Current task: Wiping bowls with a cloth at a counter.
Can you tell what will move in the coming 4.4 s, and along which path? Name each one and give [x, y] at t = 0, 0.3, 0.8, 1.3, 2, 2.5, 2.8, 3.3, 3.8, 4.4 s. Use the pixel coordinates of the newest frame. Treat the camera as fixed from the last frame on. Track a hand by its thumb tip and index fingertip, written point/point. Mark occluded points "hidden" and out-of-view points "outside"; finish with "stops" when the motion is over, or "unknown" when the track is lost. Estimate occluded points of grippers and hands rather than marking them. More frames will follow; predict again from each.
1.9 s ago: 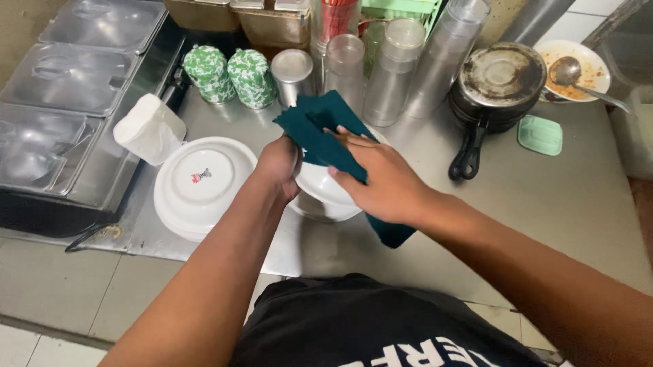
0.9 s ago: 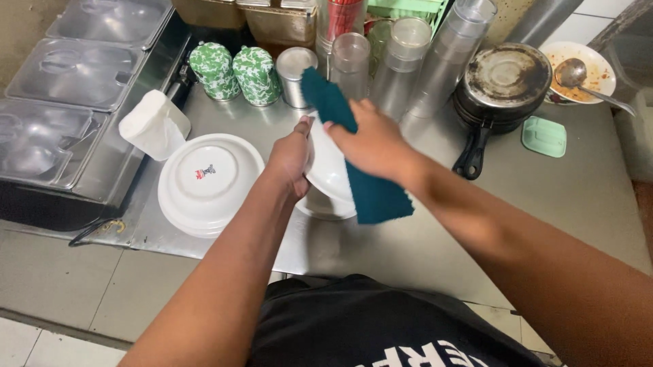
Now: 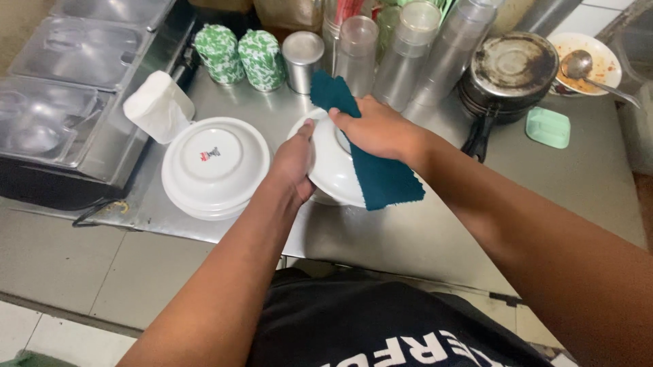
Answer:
dark teal cloth: [369, 153] [367, 163] [325, 131] [363, 159] [355, 158] [331, 138] [354, 172] [384, 194] [354, 178] [364, 202]
white bowl with logo: [342, 158] [337, 150] [354, 142] [330, 134] [345, 149] [342, 141] [348, 150] [322, 132] [344, 150] [335, 154]
left hand: [311, 121]/[332, 126] [289, 122]/[313, 125] [292, 114]/[312, 110] [280, 107]/[305, 107] [298, 115]/[320, 121] [281, 112]/[307, 110] [301, 111]/[321, 121] [270, 109]/[291, 109] [292, 114]/[312, 134] [289, 123]/[316, 125]
right hand: [332, 111]/[341, 129] [349, 123]/[352, 126] [308, 153]/[310, 124] [355, 127]/[367, 112] [335, 108]/[340, 112] [322, 188]/[315, 146] [321, 131]/[328, 109] [370, 155]/[387, 170] [319, 153]/[318, 133] [341, 171]/[356, 158]

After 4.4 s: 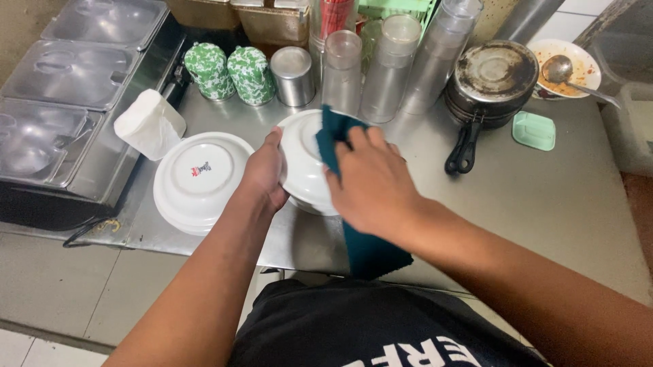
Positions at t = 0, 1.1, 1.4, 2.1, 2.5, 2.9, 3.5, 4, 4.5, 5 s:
dark teal cloth: [352, 204] [362, 169] [376, 171] [415, 150] [395, 139] [399, 157] [386, 156] [387, 140] [394, 142] [387, 141]
white bowl with logo: [324, 158] [342, 173] [332, 163] [350, 153] [339, 147] [337, 149] [333, 148] [322, 140] [317, 137] [307, 130]
left hand: [278, 129]/[305, 130] [303, 125]/[325, 134] [283, 125]/[306, 135] [275, 113]/[316, 135] [280, 119]/[300, 125] [278, 109]/[292, 128] [326, 109]/[284, 113] [300, 104]/[282, 128] [296, 94]/[272, 124] [282, 88]/[271, 121]
right hand: [329, 174]/[343, 161] [317, 126]/[326, 117] [356, 119]/[374, 130] [395, 117]/[378, 128] [391, 104]/[379, 114] [392, 117]/[374, 128] [387, 115]/[368, 129] [379, 95]/[353, 108] [389, 90]/[366, 105] [369, 99]/[345, 110]

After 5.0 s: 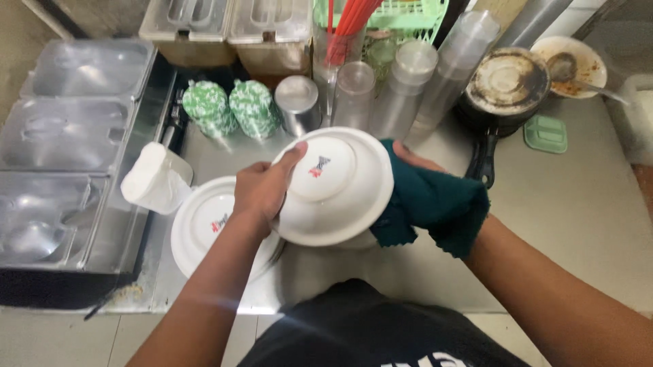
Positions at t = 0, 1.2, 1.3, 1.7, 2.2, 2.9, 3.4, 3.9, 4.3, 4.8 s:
dark teal cloth: [428, 201] [408, 220] [404, 225] [390, 228] [356, 182] [445, 249] [439, 254] [434, 255] stops
white bowl with logo: [331, 186] [341, 183] [339, 185] [337, 186] [332, 187] [320, 185] [322, 183] [336, 182] [343, 188] [345, 189]
left hand: [301, 149]/[287, 177] [307, 150]/[298, 171] [311, 151]/[296, 171] [314, 160]/[293, 179] [308, 166]/[292, 185] [291, 167]/[275, 187] [290, 165]/[278, 185] [320, 167]/[287, 172] [332, 174]/[291, 172] [333, 175]/[292, 183]
right hand: [395, 147]/[366, 157] [382, 149]/[358, 159] [383, 158]/[357, 168] [390, 155]/[388, 174] [337, 198]/[339, 166] [428, 213]/[428, 192] [404, 195]/[425, 183] [359, 178]/[376, 183] [357, 191]/[378, 196] [358, 189]/[382, 188]

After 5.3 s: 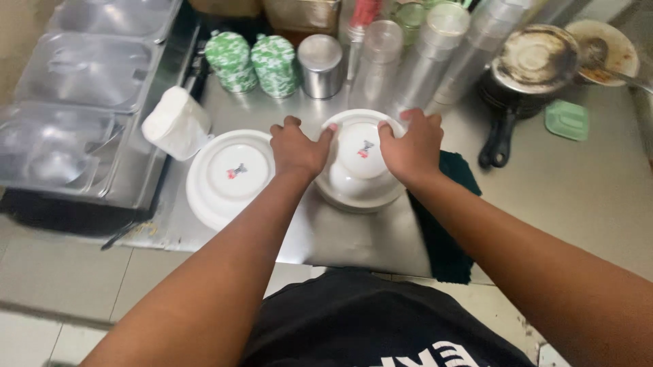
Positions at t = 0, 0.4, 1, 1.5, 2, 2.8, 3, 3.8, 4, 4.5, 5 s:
dark teal cloth: [447, 224] [447, 224] [447, 224] [447, 224] [447, 224] [464, 200] [488, 169] [405, 138] [415, 150] [401, 156] [398, 157]
white bowl with logo: [362, 159] [379, 149] [379, 149] [379, 149] [379, 149] [379, 149] hidden hidden hidden hidden hidden
white bowl with logo: [238, 177] [238, 177] [235, 173] [226, 153] [314, 156] [384, 161] [390, 159] [387, 161] [383, 153] [384, 159] [398, 169]
left hand: [333, 129]/[297, 123] [221, 168]/[176, 173] [229, 185]/[190, 199] [202, 145]/[169, 170] [281, 137]/[283, 147] [361, 139]/[347, 143] [367, 137]/[353, 144] [333, 97]/[349, 117] [329, 100]/[350, 118] [330, 109]/[346, 130] [351, 127]/[356, 127]
right hand: [384, 129]/[411, 118] [258, 144]/[275, 122] [254, 160]/[281, 144] [254, 145]/[289, 123] [358, 140]/[369, 138] [472, 198]/[473, 190] [492, 164]/[484, 144] [401, 142]/[407, 104] [404, 125]/[407, 112] [388, 130]/[397, 124] [380, 172]/[378, 138]

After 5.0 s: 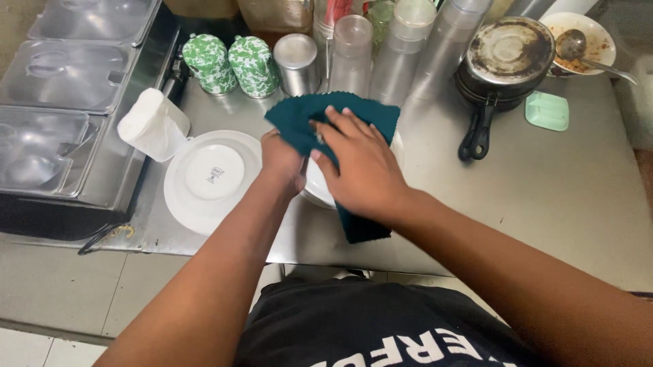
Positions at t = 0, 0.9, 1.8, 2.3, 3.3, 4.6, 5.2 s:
dark teal cloth: [337, 143] [363, 153] [358, 161] [362, 160] [393, 144] [426, 139] [414, 146]
white bowl with logo: [349, 158] [360, 165] [360, 166] [332, 155] [346, 154] [354, 161] [346, 161]
left hand: [302, 119]/[307, 120] [307, 117]/[321, 140] [303, 118]/[325, 139] [270, 131]/[297, 132] [282, 133]/[302, 135] [293, 113]/[329, 130] [280, 124]/[317, 143]
right hand: [316, 156]/[317, 125] [351, 117]/[366, 120] [338, 134]/[346, 118] [359, 132]/[361, 131] [396, 109]/[390, 128] [399, 117]/[392, 139] [392, 127]/[379, 144]

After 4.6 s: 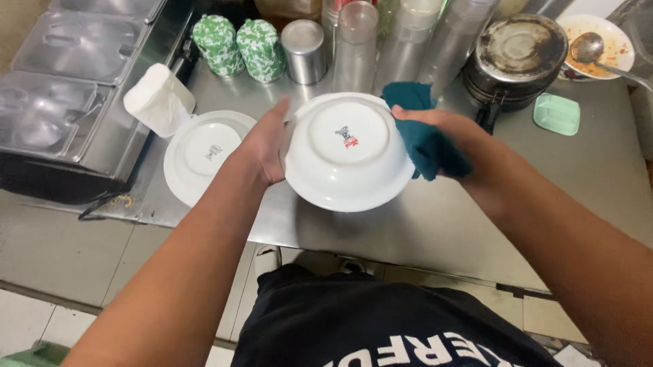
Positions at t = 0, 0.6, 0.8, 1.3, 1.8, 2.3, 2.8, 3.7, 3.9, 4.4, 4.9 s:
dark teal cloth: [423, 133] [410, 138] [414, 141] [398, 139] [405, 141] [413, 137] [398, 154] [402, 133] [413, 122] [418, 131] [400, 128]
white bowl with logo: [348, 151] [340, 150] [345, 159] [336, 134] [343, 156] [351, 149] [345, 144] [344, 138] [354, 150] [349, 140] [346, 123]
left hand: [287, 98]/[325, 118] [275, 109]/[312, 130] [288, 118]/[315, 134] [279, 106]/[305, 115] [296, 112]/[305, 131] [294, 119]/[319, 130] [291, 104]/[306, 119] [296, 108]/[319, 115] [311, 102]/[335, 117] [296, 87]/[331, 105] [291, 96]/[304, 106]
right hand: [395, 108]/[389, 131] [387, 117]/[375, 135] [388, 118]/[385, 137] [388, 109]/[373, 124] [388, 116]/[381, 134] [396, 110]/[389, 125] [397, 122]/[383, 130] [395, 106]/[377, 117] [387, 103]/[383, 123] [398, 105]/[388, 123] [405, 93]/[397, 101]

